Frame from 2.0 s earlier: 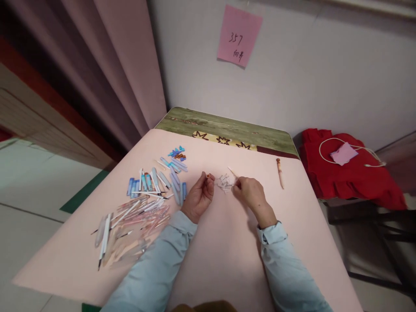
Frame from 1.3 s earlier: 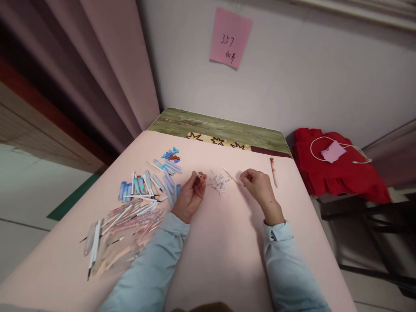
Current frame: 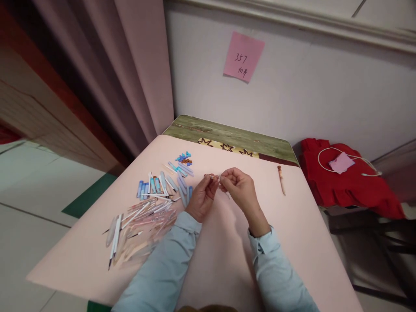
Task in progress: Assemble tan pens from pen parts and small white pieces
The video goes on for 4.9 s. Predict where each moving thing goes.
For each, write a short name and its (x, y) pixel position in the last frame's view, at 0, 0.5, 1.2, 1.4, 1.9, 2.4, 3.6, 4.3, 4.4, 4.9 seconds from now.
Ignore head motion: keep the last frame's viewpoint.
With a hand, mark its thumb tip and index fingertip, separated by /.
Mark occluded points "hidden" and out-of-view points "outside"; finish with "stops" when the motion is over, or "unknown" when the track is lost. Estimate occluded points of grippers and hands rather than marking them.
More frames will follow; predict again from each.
tan patterned pen upper section: (212, 177) (211, 177) (211, 178) (210, 177) (208, 176) (203, 174) (209, 178) (211, 179) (211, 178) (206, 175)
right hand: (221, 178)/(223, 180) (223, 180)/(222, 183) (218, 181)/(220, 185) (224, 174)/(227, 180) (224, 181)/(222, 182) (223, 179)/(221, 179) (214, 177)/(217, 173) (213, 179)/(214, 175) (212, 179)/(213, 175) (249, 182)/(252, 183)

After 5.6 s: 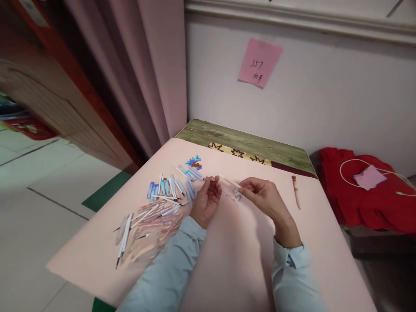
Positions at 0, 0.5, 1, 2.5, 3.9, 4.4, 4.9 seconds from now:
tan pen barrel with refill: (234, 185) (228, 186) (227, 185) (221, 185) (220, 187) (222, 188) (222, 189)
left hand: (209, 179)/(211, 179) (211, 179)/(213, 180) (213, 179)/(213, 180) (211, 179)/(213, 180) (214, 180)/(217, 181) (218, 180)/(221, 182) (222, 183)/(225, 186)
right hand: (241, 190)/(240, 190) (240, 191)/(236, 192) (235, 190)/(231, 185) (227, 184)/(230, 194) (225, 187)/(226, 197) (220, 192)/(222, 194) (221, 192)/(223, 201)

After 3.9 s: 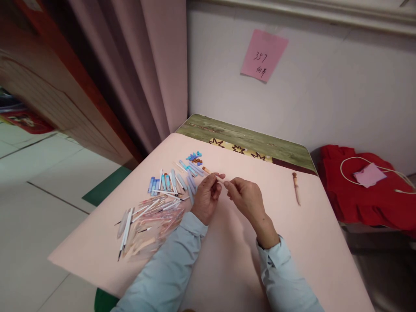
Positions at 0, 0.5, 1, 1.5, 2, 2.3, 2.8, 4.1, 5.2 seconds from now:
tan pen barrel with refill: (221, 182) (223, 184) (223, 185) (223, 185) (222, 188) (221, 187) (223, 185) (250, 173) (236, 184)
tan patterned pen upper section: (207, 172) (213, 170) (216, 172) (216, 171) (217, 178) (216, 177) (215, 172) (245, 162) (228, 174)
left hand: (216, 175)/(218, 176) (220, 175)/(222, 177) (223, 179)/(226, 181) (223, 177)/(223, 184) (220, 175)/(221, 177) (219, 174)/(220, 176) (224, 177)/(226, 182) (216, 154)/(215, 155) (220, 163)/(219, 165)
right hand: (226, 182)/(227, 192) (221, 187)/(223, 189) (222, 187)/(224, 196) (224, 186)/(224, 194) (221, 194)/(226, 196) (220, 193)/(223, 196) (221, 191)/(225, 193) (251, 178)/(250, 184) (240, 190)/(238, 192)

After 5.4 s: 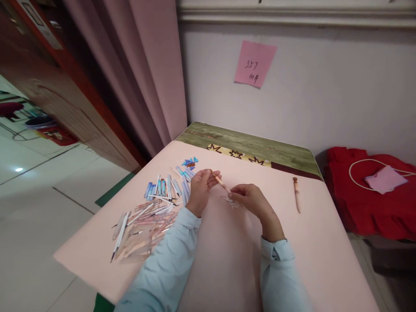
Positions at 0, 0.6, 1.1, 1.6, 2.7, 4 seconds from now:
tan pen barrel with refill: (228, 191) (225, 191) (221, 192) (223, 190) (243, 180) (304, 199)
tan patterned pen upper section: (220, 181) (217, 181) (214, 181) (217, 180) (239, 167) (301, 186)
brown pen topper: (214, 174) (212, 172) (209, 174) (212, 171) (237, 158) (300, 178)
left hand: (212, 169)/(211, 171) (212, 169)/(209, 172) (208, 169)/(206, 172) (211, 166)/(208, 169) (215, 171)/(219, 176) (243, 248)/(239, 253)
right hand: (230, 196)/(230, 198) (226, 197)/(227, 200) (221, 197)/(224, 200) (223, 195)/(224, 197) (242, 183)/(243, 183) (304, 192)/(305, 200)

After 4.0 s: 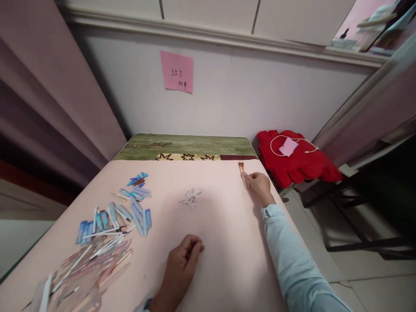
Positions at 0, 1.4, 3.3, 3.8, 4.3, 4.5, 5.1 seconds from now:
tan pen barrel: (121, 196) (121, 196) hidden (109, 197) (166, 213) (187, 214) (204, 201)
left hand: (201, 244)/(201, 250) (199, 251)/(200, 256) (122, 204)/(112, 198) (111, 200)/(106, 194) (167, 209)/(161, 205) (187, 213)/(181, 210) (182, 230)/(182, 232)
right hand: (245, 175)/(248, 181) (207, 194)/(208, 200) (202, 201)/(204, 203) (201, 201)/(203, 204) (202, 204)/(201, 205) (189, 221)/(190, 213) (205, 203)/(205, 201)

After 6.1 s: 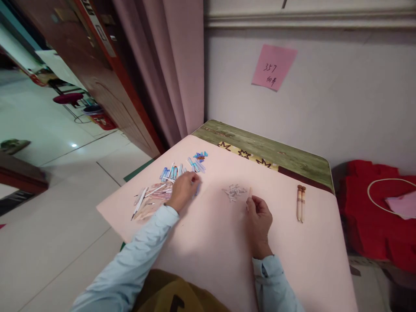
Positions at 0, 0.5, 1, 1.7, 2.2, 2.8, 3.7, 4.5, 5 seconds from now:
tan pen barrel: (250, 195) (249, 196) (249, 195) (234, 199) (236, 200) (237, 198) (242, 202) stops
white pen refill: hidden hidden hidden (221, 176) (227, 180) (232, 184) (240, 183) (242, 188) (238, 184)
left hand: (198, 181)/(199, 183) (187, 159)/(181, 158) (192, 161)/(185, 160) (220, 168)/(215, 170) (227, 171)/(221, 173) (235, 178)/(230, 181) (245, 177)/(242, 173) (244, 181)/(242, 178) (240, 175)/(235, 170)
right hand: (251, 199)/(250, 198) (250, 200)/(249, 199) (250, 198)/(249, 198) (237, 207)/(235, 204) (238, 205)/(237, 203) (238, 203)/(236, 200) (244, 198)/(238, 198) (244, 198)/(239, 200) (242, 200)/(239, 202)

